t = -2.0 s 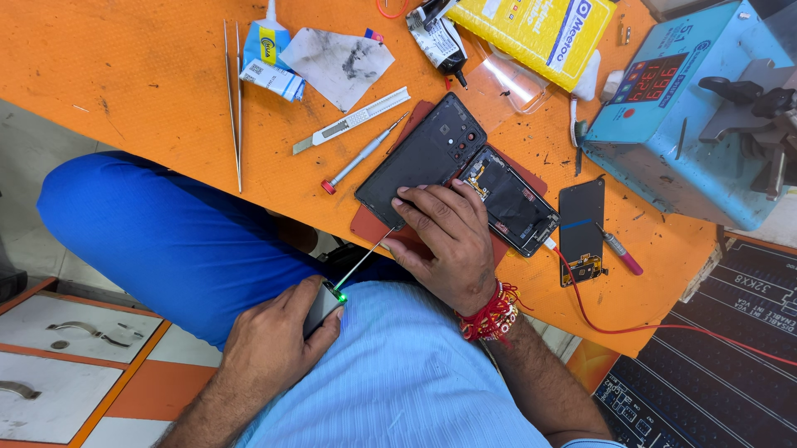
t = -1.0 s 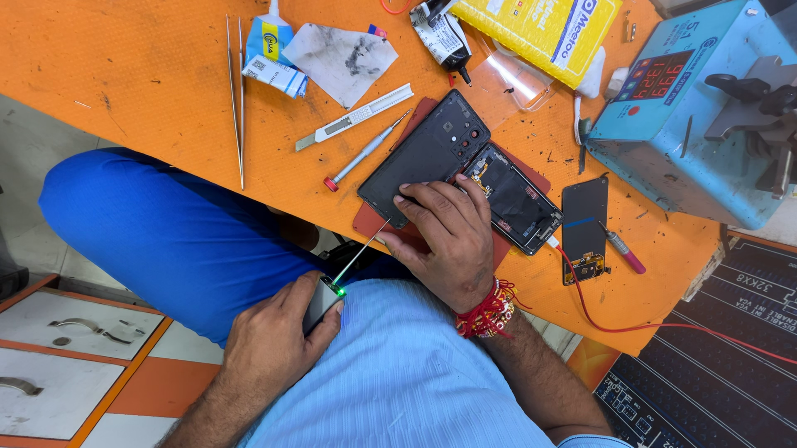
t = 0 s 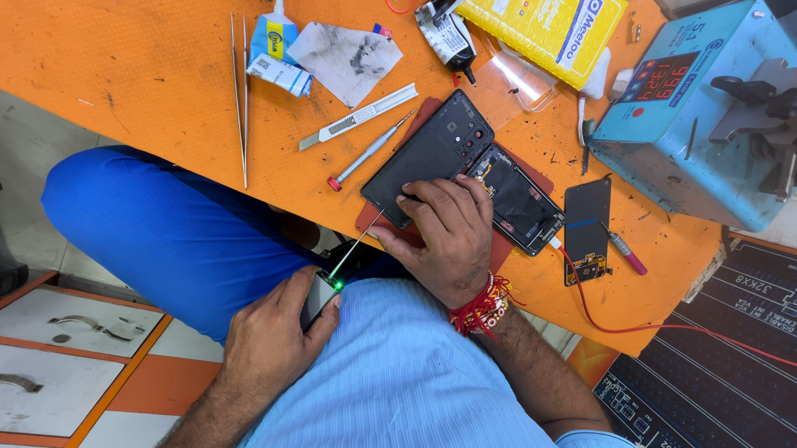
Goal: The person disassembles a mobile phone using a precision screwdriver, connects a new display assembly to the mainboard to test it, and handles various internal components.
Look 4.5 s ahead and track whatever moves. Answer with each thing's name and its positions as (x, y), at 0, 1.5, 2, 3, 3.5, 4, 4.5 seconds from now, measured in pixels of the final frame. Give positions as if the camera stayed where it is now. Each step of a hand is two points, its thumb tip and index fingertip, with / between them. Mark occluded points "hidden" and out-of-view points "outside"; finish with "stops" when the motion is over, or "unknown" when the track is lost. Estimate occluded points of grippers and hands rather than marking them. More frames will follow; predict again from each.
grey electric rotary tool with green light and thin metal rod: (320, 294) (315, 289) (315, 289) (325, 296) (330, 298) (315, 311) (328, 339)
left hand: (337, 301)/(313, 273) (332, 296)/(303, 267) (331, 297)/(308, 271) (340, 305)/(315, 275) (344, 310)/(320, 274) (334, 322)/(319, 286) (341, 359)/(340, 318)
right hand: (375, 232)/(402, 206) (360, 223)/(402, 210) (361, 226)/(402, 211) (376, 240)/(402, 204) (379, 251)/(401, 201) (389, 250)/(405, 208) (417, 308)/(417, 283)

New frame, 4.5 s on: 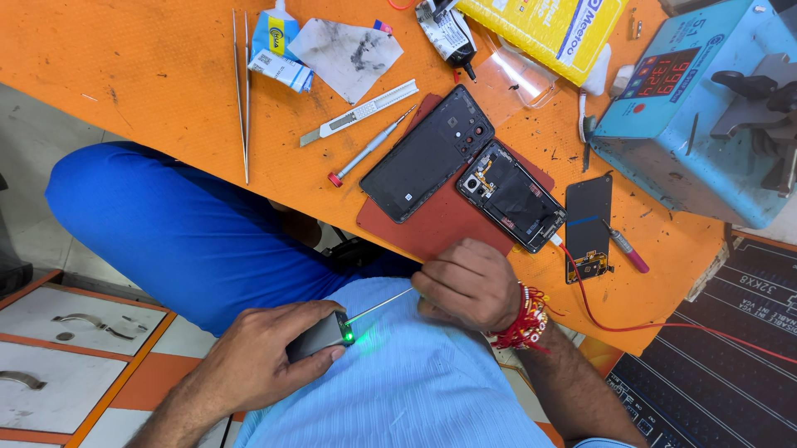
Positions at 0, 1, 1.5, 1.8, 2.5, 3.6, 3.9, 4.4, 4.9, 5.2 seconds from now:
grey electric rotary tool with green light and thin metal rod: (327, 333) (313, 329) (324, 347) (324, 350) (300, 292) (303, 289) (302, 287) (299, 285) stops
left hand: (341, 353)/(340, 312) (328, 350)/(325, 299) (338, 371)/(344, 320) (331, 377)/(338, 327) (317, 303)/(290, 263) (318, 301)/(295, 265) (317, 299)/(293, 263) (313, 297)/(290, 259) stops
right hand: (417, 302)/(417, 277) (419, 285)/(432, 263) (421, 312)/(432, 292) (452, 293)/(468, 283) (370, 230)/(389, 190) (369, 229)/(388, 189) (367, 226)/(389, 189) (361, 222)/(388, 190) stops

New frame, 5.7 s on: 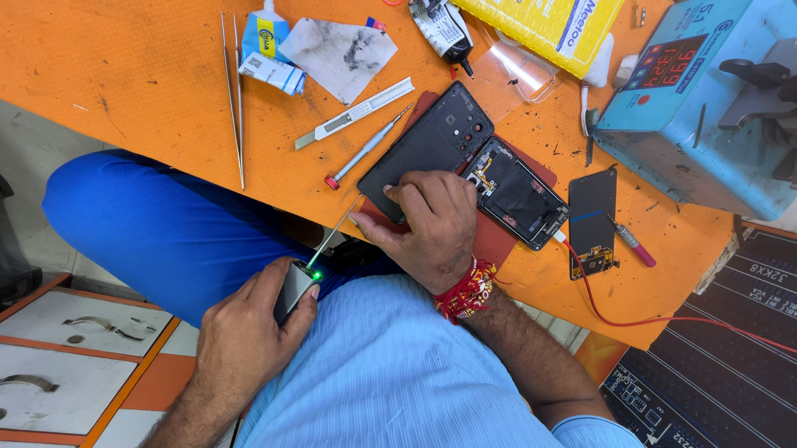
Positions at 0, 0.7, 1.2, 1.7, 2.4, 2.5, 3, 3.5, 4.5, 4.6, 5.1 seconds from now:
grey electric rotary tool with green light and thin metal rod: (298, 284) (295, 278) (292, 274) (320, 314) (283, 321) (272, 311) (271, 307) (267, 308) (311, 314) (314, 315) (318, 315)
black phone back cover: (426, 149) (425, 149) (425, 151) (423, 155) (423, 155) (423, 155) (399, 167) (401, 144) (413, 161) stops
left hand: (314, 294)/(286, 262) (313, 289)/(283, 257) (309, 282)/(283, 250) (331, 336)/(318, 288) (298, 337)/(286, 292) (290, 323)/(274, 280) (293, 318)/(272, 277) (286, 318)/(263, 277) (327, 327)/(304, 285) (331, 327)/(307, 288) (332, 326)/(310, 290)
right hand: (357, 219)/(392, 197) (352, 212)/(390, 199) (352, 215)/(391, 202) (409, 288)/(400, 263) (459, 291)/(448, 274) (446, 257)/(423, 233) (420, 202)/(376, 109) (403, 162)/(414, 143) (392, 248)/(402, 210) (388, 253)/(398, 213) (384, 252)/(396, 216)

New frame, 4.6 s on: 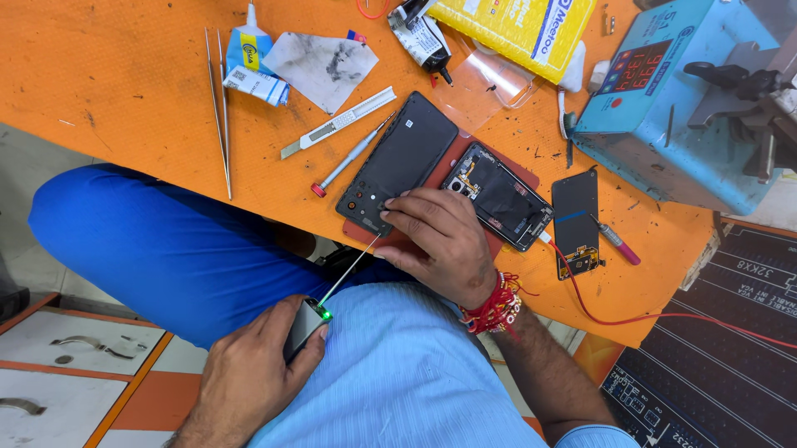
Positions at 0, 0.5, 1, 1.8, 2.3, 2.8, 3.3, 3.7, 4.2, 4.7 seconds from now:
right hand: (379, 255)/(387, 214) (375, 254)/(385, 218) (378, 253)/(386, 217) (374, 252)/(385, 218) (371, 257)/(385, 218) (371, 256)/(383, 216) (369, 257)/(383, 217) (369, 256)/(381, 217) (366, 254)/(383, 219) (361, 250)/(383, 220)

